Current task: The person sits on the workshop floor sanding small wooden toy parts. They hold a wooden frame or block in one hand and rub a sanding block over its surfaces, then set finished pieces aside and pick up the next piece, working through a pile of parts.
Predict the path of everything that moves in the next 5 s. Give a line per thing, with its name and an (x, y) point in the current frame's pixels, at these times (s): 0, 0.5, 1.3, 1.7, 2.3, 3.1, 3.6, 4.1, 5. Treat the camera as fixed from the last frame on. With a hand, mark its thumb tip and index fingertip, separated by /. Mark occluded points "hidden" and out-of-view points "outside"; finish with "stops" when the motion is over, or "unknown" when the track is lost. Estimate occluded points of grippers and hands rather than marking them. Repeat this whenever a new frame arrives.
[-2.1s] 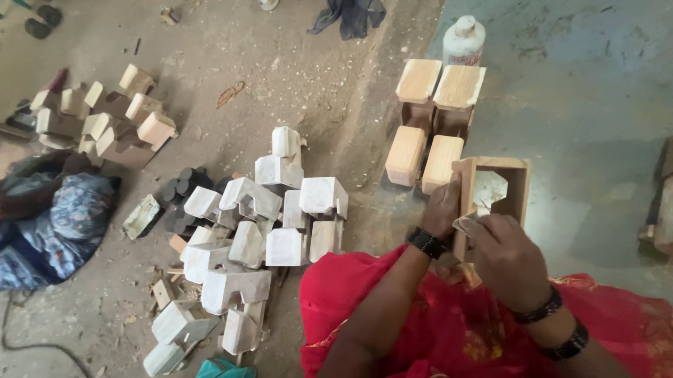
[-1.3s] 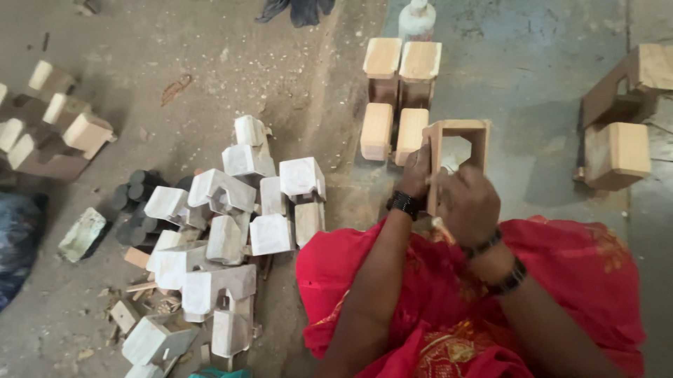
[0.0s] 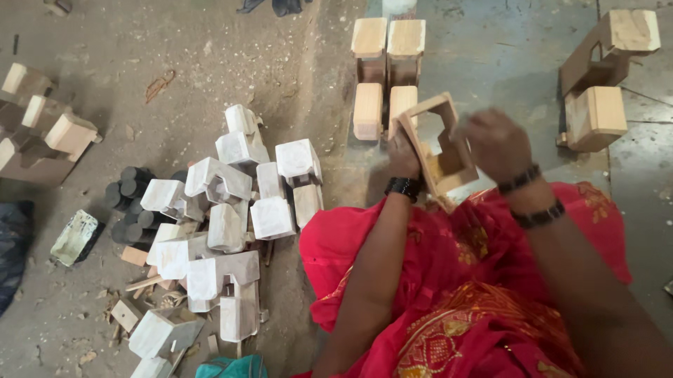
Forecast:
wooden toy truck body: (439, 149) (449, 148) (440, 136) (434, 136) (437, 138) (439, 135) stops
folded sandpaper piece: (460, 128) (477, 117) (474, 161) (476, 158) (480, 153) (457, 176) (486, 154) (456, 177) hidden
left hand: (401, 120)/(402, 108) (413, 115)/(433, 118) (403, 120)/(392, 110) (393, 123)/(408, 123) (395, 125)/(409, 123) (397, 124)/(413, 127) (397, 126)/(411, 130) (395, 126)/(407, 127) (390, 126)/(403, 124)
right hand: (467, 131)/(458, 132) (484, 126)/(475, 121) (475, 166)/(471, 163) (466, 167)/(467, 168) (472, 161)/(476, 167) (464, 169)/(467, 166) (474, 163)/(474, 162) (470, 168)/(471, 169) (465, 169)/(468, 168)

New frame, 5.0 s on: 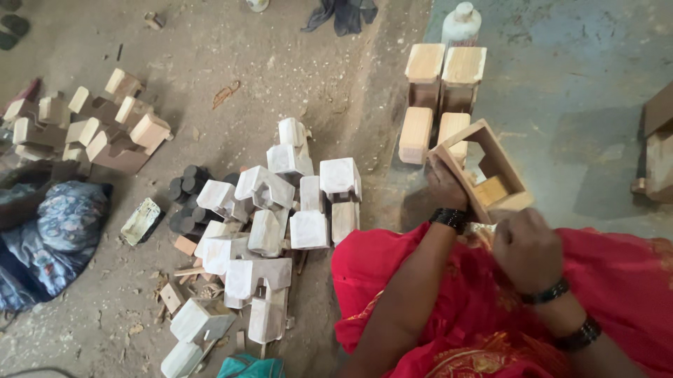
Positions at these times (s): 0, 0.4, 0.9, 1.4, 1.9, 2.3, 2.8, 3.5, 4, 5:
wooden toy truck body: (482, 171) (480, 169) (479, 169) (474, 169) (525, 181) (571, 160) (653, 115) (655, 122) stops
wooden toy truck body: (460, 99) (460, 99) (460, 99) (460, 99) (460, 99) (460, 99) (460, 99) (463, 106) (504, 181) (522, 194)
folded sandpaper piece: hidden hidden hidden hidden (642, 173) outside outside outside outside hidden
left hand: (435, 157)/(449, 155) (432, 156)/(437, 148) (428, 154)/(439, 147) (451, 161)/(425, 150) (556, 214)/(546, 180) (620, 196)/(599, 165) outside (547, 135)/(526, 99) (512, 229)/(510, 181) (506, 218)/(500, 186)
right hand: (511, 214)/(515, 213) (519, 208)/(523, 213) (514, 211)/(513, 213) (517, 215)/(512, 209) (638, 167)/(638, 161) outside outside outside outside (565, 161)/(568, 160)

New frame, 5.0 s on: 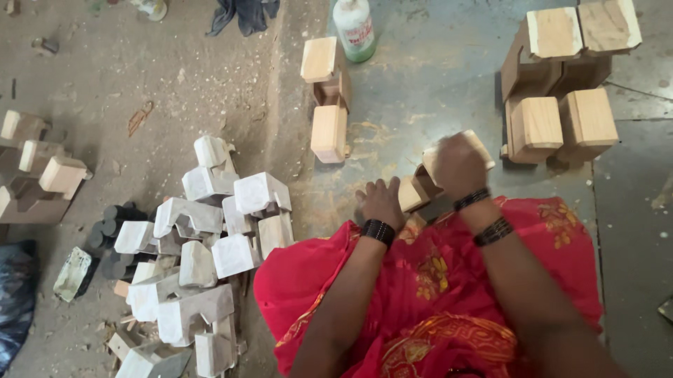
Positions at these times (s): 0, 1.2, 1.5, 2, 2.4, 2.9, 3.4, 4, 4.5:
wooden toy truck body: (436, 176) (427, 161) (429, 159) (427, 158) (426, 163) (427, 168) (423, 170) (396, 180) (383, 171)
folded sandpaper piece: hidden (449, 167) (446, 168) (470, 147) (467, 147) (474, 142) (479, 138) (441, 161) (374, 175)
left hand: (406, 214)/(395, 183) (409, 200)/(390, 175) (406, 199)/(390, 174) (411, 200)/(390, 176) (399, 202)/(388, 172) (390, 198)/(385, 170) (402, 200)/(397, 169) (356, 183)/(376, 182) (338, 185)/(369, 183)
right hand: (444, 151)/(447, 149) (457, 160)/(456, 159) (455, 161)/(457, 156) (462, 158)/(463, 151) (461, 154)/(461, 148) (431, 152)/(432, 147) (474, 132)/(477, 133) (431, 163)/(432, 150) (367, 189)/(365, 165)

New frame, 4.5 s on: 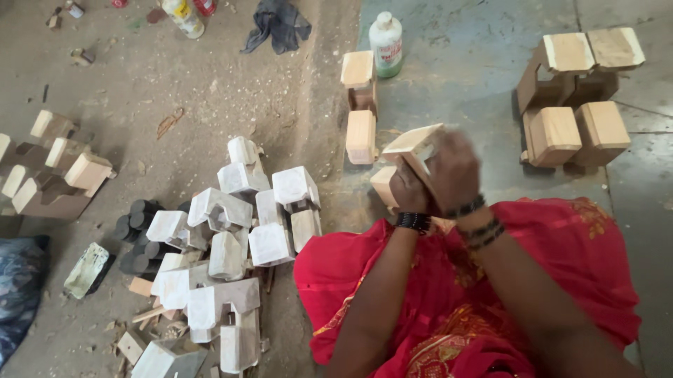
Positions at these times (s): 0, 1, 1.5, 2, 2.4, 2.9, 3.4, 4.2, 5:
folded sandpaper piece: (442, 140) (410, 153) (434, 138) (420, 175) (412, 190) (440, 144) (434, 198) (450, 184) (460, 173)
left hand: (397, 159)/(421, 162) (397, 159)/(419, 162) (396, 157)/(413, 158) (389, 147)/(409, 151) (379, 147)/(398, 148) (386, 144)/(402, 147) (382, 153)/(401, 158) (367, 152)/(386, 150) (369, 153)/(387, 151)
right hand: (433, 154)/(435, 130) (408, 152)/(410, 141) (429, 159)/(431, 141) (416, 185)/(405, 171) (422, 201)/(404, 191) (449, 156)/(435, 144) (437, 207)/(432, 188) (450, 197)/(440, 184) (453, 184)/(451, 173)

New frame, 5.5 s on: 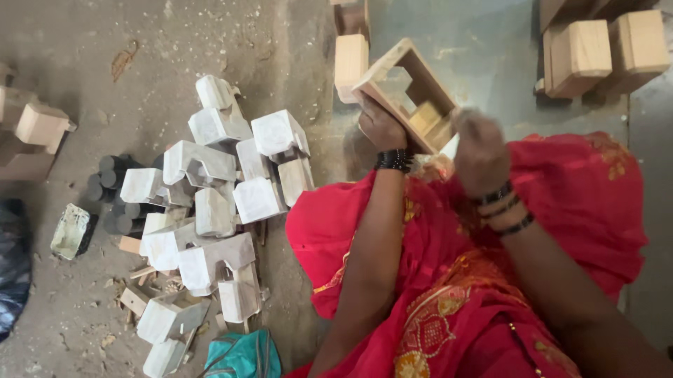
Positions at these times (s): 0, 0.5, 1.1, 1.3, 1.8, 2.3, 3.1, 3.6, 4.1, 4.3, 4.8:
wooden toy truck body: (408, 99) (408, 98) (404, 97) (404, 100) (404, 102) (418, 102) (413, 117) (450, 129) (471, 78) (452, 82) (463, 82)
folded sandpaper piece: (463, 118) (456, 126) (447, 138) (438, 145) (442, 148) (410, 102) (418, 105) (487, 86) (544, 71) (544, 72) (554, 70)
left hand: (375, 88)/(359, 86) (357, 95)/(378, 87) (353, 98)/(365, 87) (354, 97)/(364, 85) (376, 92)/(353, 91) (384, 87)/(402, 95) (385, 93)/(404, 102) (453, 123)/(430, 97) (433, 90)/(441, 76) (404, 101)/(404, 86) (447, 130)/(418, 79)
right hand: (459, 134)/(459, 127) (457, 140)/(454, 135) (449, 155)/(441, 144) (439, 155)/(431, 140) (445, 159)/(434, 139) (405, 130)/(394, 107) (435, 107)/(432, 95) (487, 107)/(477, 102) (551, 71)/(547, 64) (552, 72)/(554, 58) (557, 66)/(564, 62)

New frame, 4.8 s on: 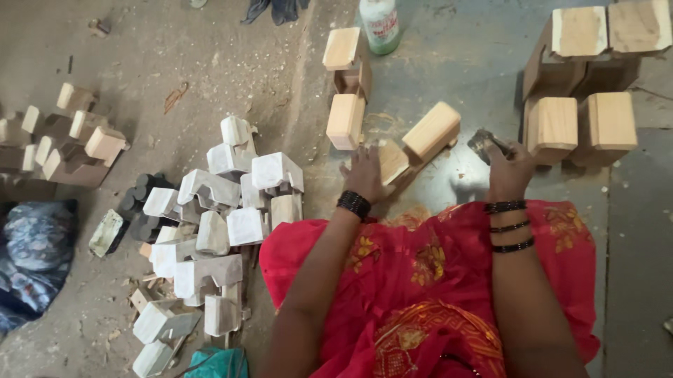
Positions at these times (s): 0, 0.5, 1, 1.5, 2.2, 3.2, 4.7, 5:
wooden toy truck body: (412, 147) (393, 159) (390, 151) (356, 157) (363, 157) (365, 159) (365, 152) (366, 149)
folded sandpaper piece: (488, 145) (429, 140) (413, 144) (450, 122) (430, 147) (429, 147) (426, 130) (430, 128)
left hand: (398, 186)/(374, 141) (388, 184)/(363, 148) (367, 174)/(363, 144) (395, 168)/(392, 130) (409, 164)/(398, 131) (405, 167)/(399, 133) (412, 153)/(397, 118) (413, 152)/(396, 117)
right hand: (490, 142)/(496, 139) (419, 148)/(422, 141) (416, 145)/(417, 138) (450, 125)/(447, 120) (424, 142)/(430, 143) (421, 140)/(427, 142) (421, 127)/(426, 126) (424, 128)/(429, 128)

